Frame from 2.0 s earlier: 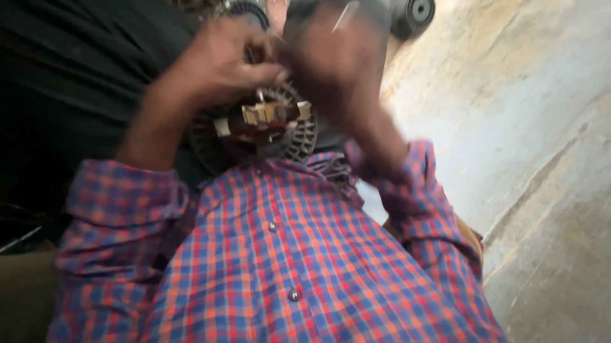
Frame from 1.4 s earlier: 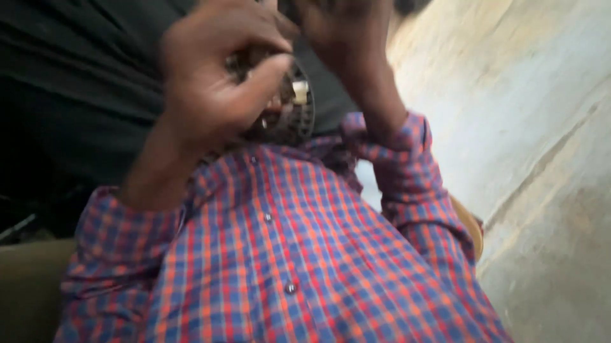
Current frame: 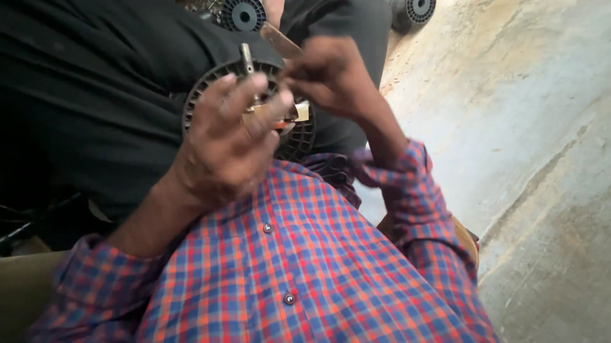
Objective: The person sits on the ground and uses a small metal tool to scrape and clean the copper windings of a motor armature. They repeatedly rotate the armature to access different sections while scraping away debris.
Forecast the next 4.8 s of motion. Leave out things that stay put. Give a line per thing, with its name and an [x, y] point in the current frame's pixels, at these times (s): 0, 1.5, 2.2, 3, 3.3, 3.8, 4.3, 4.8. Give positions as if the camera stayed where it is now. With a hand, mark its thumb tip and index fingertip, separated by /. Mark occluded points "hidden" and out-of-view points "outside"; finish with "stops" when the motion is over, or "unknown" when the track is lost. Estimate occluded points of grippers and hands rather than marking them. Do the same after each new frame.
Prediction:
motor armature with copper windings and steel shaft: [263, 114] [260, 114] [259, 119] [260, 123] [267, 122] [267, 148] stops
left hand: [264, 134]/[260, 128] [264, 135]/[258, 127] [274, 136]/[271, 125] [274, 149]/[273, 137] [264, 155]/[255, 102] [209, 90]/[194, 44] [234, 104]/[228, 72] [245, 99]/[237, 63]
right hand: [281, 77]/[288, 70] [295, 88]/[299, 82] [308, 117]/[308, 107] [304, 119]/[305, 110] [275, 78]/[277, 72] [285, 34]/[287, 14] [301, 47]/[303, 31] [308, 43]/[310, 31]

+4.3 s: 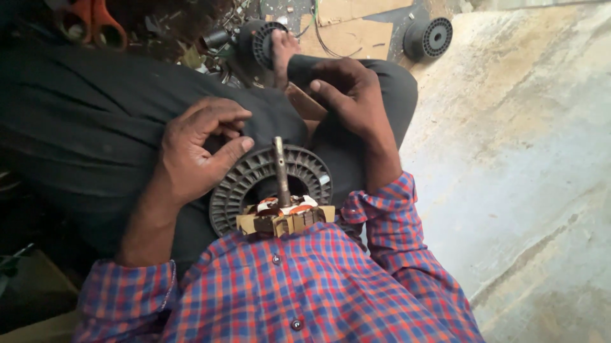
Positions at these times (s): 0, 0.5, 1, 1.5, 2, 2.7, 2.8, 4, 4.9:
motor armature with copper windings and steel shaft: [285, 217] [285, 217] [285, 217] [273, 213] [269, 222] [275, 222] [275, 221] [279, 191] [281, 156]
small black spool of copper wire: [264, 44] [264, 44] [264, 44] [254, 50] [247, 66] hidden hidden [275, 43] [275, 43]
left hand: [248, 141]/[246, 114] [260, 141]/[256, 111] [258, 144]/[257, 115] [256, 208]/[263, 156] [254, 230]/[270, 178] [262, 232]/[280, 178] [262, 231]/[281, 178] [248, 138]/[245, 104] [283, 174]/[287, 167]
right hand: [313, 84]/[316, 68] [319, 81]/[322, 67] [281, 50]/[289, 37] [229, 19]/[253, 1] [236, 27]/[264, 28] [248, 20]/[273, 17] [249, 20]/[274, 17] [257, 57]/[244, 38] [324, 186]/[326, 175]

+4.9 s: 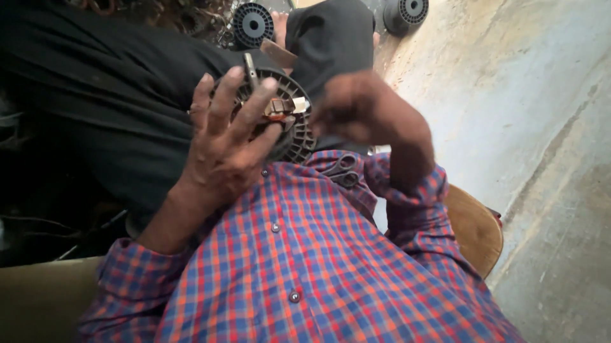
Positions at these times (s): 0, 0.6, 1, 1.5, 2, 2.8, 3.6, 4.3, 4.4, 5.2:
motor armature with copper windings and steel shaft: [264, 108] [258, 111] [263, 112] [257, 110] [272, 109] [263, 111] [260, 114] [257, 120] [259, 119] [263, 103]
left hand: [271, 128]/[275, 120] [259, 83]/[265, 67] [268, 138]/[265, 129] [249, 82]/[253, 68] [269, 101]/[267, 93] [270, 142]/[283, 123] [233, 89]/[240, 80] [250, 102]/[261, 92] [248, 107]/[256, 99] [266, 130]/[268, 105]
right hand: [318, 135]/[317, 124] [276, 137]/[269, 131] [286, 81]/[287, 74] [296, 158]/[289, 153] [277, 50]/[284, 42] [337, 159]/[317, 151] [302, 167]/[304, 165] [262, 128]/[271, 118] [270, 149]/[274, 139] [275, 75]/[276, 69]

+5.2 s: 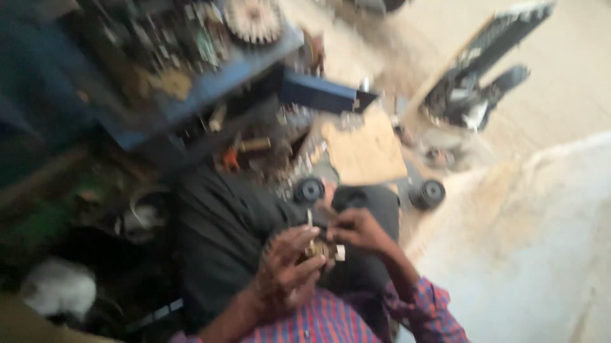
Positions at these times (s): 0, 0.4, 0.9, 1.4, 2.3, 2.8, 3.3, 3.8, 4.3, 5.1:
left hand: [314, 271]/[321, 254] [310, 258]/[312, 229] [310, 257]/[311, 225] [309, 262]/[312, 245] [306, 259]/[312, 249] [308, 255]/[309, 246] [327, 231]/[335, 225] [320, 268]/[321, 260] [319, 236]/[324, 228] [320, 239]/[326, 234]
right hand: [325, 233]/[326, 228] [318, 223]/[322, 222] [326, 223]/[324, 218] [336, 259]/[338, 246] [336, 246]/[333, 239] [325, 245]/[323, 240] [315, 257]/[319, 249] [359, 262]/[360, 256] [324, 248]/[329, 245] [326, 241]/[327, 240]

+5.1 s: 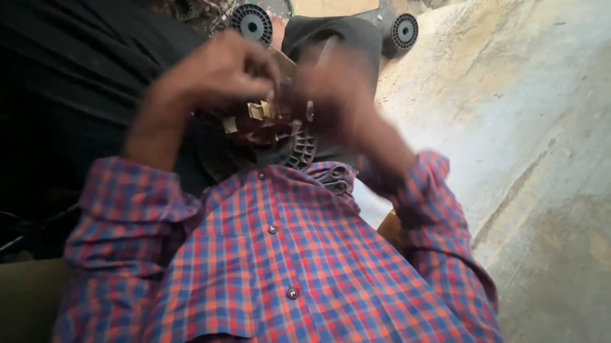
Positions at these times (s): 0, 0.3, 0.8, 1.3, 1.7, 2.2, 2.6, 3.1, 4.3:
motor armature with copper windings and steel shaft: [263, 114] [272, 108] [273, 114] [264, 112] [276, 113] stops
left hand: [277, 95]/[285, 87] [273, 122]/[275, 112] [280, 132]/[279, 126] [288, 91]/[294, 75] [279, 134]/[272, 127] [296, 77]/[286, 69] [272, 134]/[279, 123] [297, 78]/[284, 66] [271, 133]/[277, 127]
right hand: [285, 98]/[287, 97] [327, 138]/[326, 129] [334, 127]/[334, 118] [299, 125]/[296, 120] [303, 61]/[305, 54] [293, 40]/[291, 40] [327, 137]/[326, 128] [287, 57]/[289, 53] [290, 67]/[297, 62]

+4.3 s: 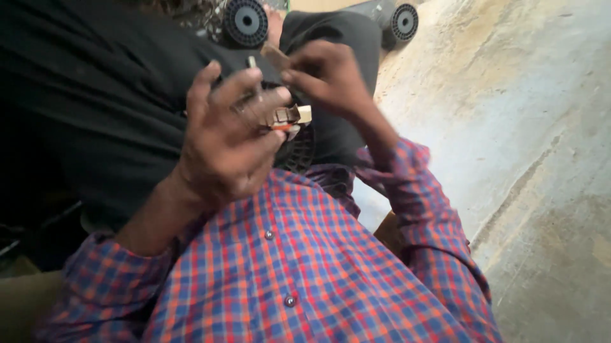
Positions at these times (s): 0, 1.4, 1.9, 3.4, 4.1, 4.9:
motor armature with copper windings and steel shaft: [268, 117] [265, 121] [254, 120] [261, 124] stops
left hand: [264, 140]/[271, 133] [266, 120]/[273, 113] [279, 84]/[278, 71] [284, 85]/[269, 71] [273, 114]/[267, 108] [280, 85]/[274, 73]
right hand: [283, 71]/[290, 65] [304, 162]/[296, 151] [271, 117]/[272, 112] [283, 73]/[279, 65] [277, 57]/[281, 52] [292, 43]/[297, 40]

